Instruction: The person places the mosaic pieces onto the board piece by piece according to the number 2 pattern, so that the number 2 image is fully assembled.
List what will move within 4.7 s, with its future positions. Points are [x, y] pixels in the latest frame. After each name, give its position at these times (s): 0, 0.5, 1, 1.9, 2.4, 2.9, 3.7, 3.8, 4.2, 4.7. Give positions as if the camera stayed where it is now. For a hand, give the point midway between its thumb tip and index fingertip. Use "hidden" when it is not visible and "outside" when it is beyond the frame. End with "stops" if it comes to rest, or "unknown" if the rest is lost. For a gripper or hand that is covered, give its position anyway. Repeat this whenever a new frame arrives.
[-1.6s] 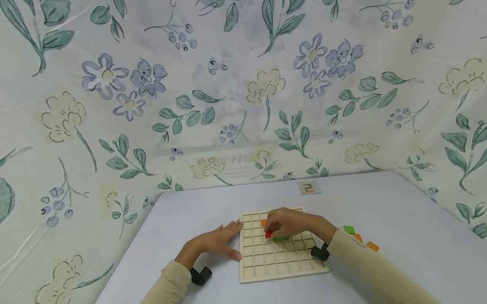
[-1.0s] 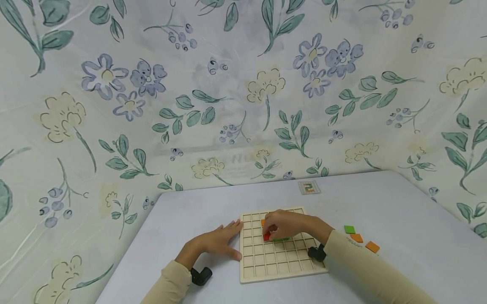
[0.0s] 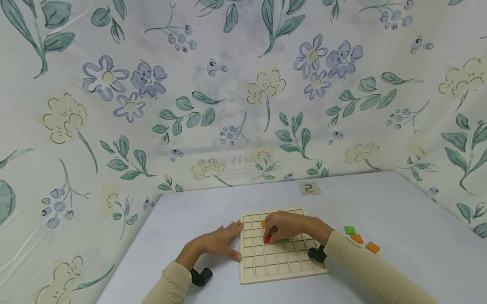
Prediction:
light green square tile: [350, 230] [350, 230] [350, 230] [350, 230] [350, 230] [350, 229] [348, 228] [348, 228] [346, 226] [344, 221]
right hand: [255, 240] [255, 241] [256, 239] [272, 227] [324, 220] [335, 227] [332, 229] [332, 229] [331, 227] [329, 221]

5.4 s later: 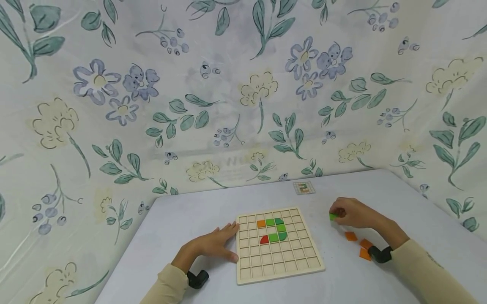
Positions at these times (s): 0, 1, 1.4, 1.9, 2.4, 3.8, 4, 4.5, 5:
light green square tile: [334, 216] [322, 219] [310, 220] [294, 225] [277, 230] [266, 243] [266, 245] stops
right hand: [318, 217] [306, 221] [295, 222] [280, 225] [263, 232] [252, 244] stops

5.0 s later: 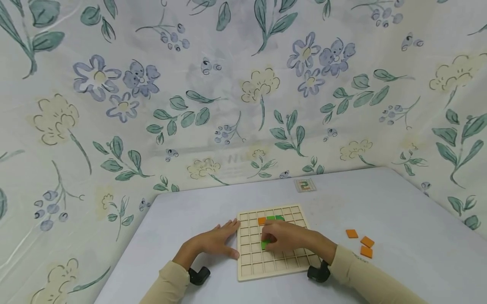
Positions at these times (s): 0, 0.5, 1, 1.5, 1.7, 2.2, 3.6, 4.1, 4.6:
right hand: [252, 244] [252, 245] [252, 245] [262, 229] [274, 223] [322, 218] [335, 235] stops

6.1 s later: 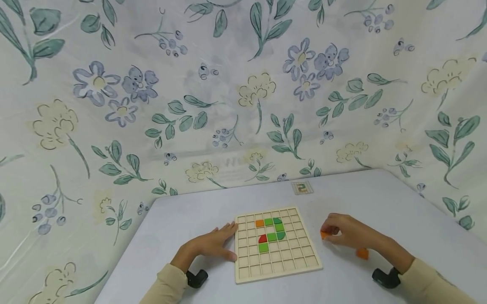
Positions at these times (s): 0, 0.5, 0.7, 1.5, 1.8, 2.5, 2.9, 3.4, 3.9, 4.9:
orange square tile: [325, 235] [309, 233] [297, 236] [271, 246] [272, 246] [267, 251] [266, 254] [265, 256] stops
right hand: [309, 235] [294, 234] [282, 237] [258, 246] [258, 246] [252, 252] [252, 253] [251, 256] stops

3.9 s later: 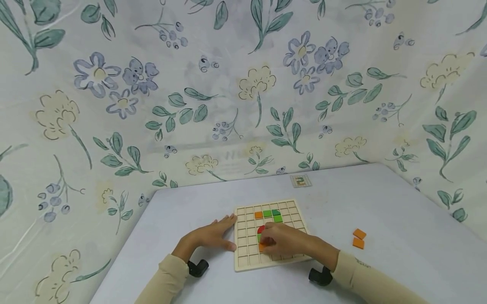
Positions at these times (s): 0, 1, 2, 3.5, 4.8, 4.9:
right hand: [249, 247] [250, 247] [299, 220] [342, 234] stops

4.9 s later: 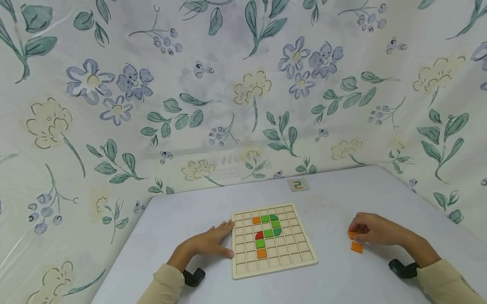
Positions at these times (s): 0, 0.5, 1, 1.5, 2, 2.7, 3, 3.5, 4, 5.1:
orange square tile: [353, 235] [349, 231] [342, 228] [332, 228] [317, 232] [302, 230] [294, 229] [281, 234] [274, 241] [271, 251]
right hand: [337, 236] [333, 233] [327, 230] [317, 230] [304, 232] [288, 231] [281, 231] [268, 235] [260, 241] [258, 250]

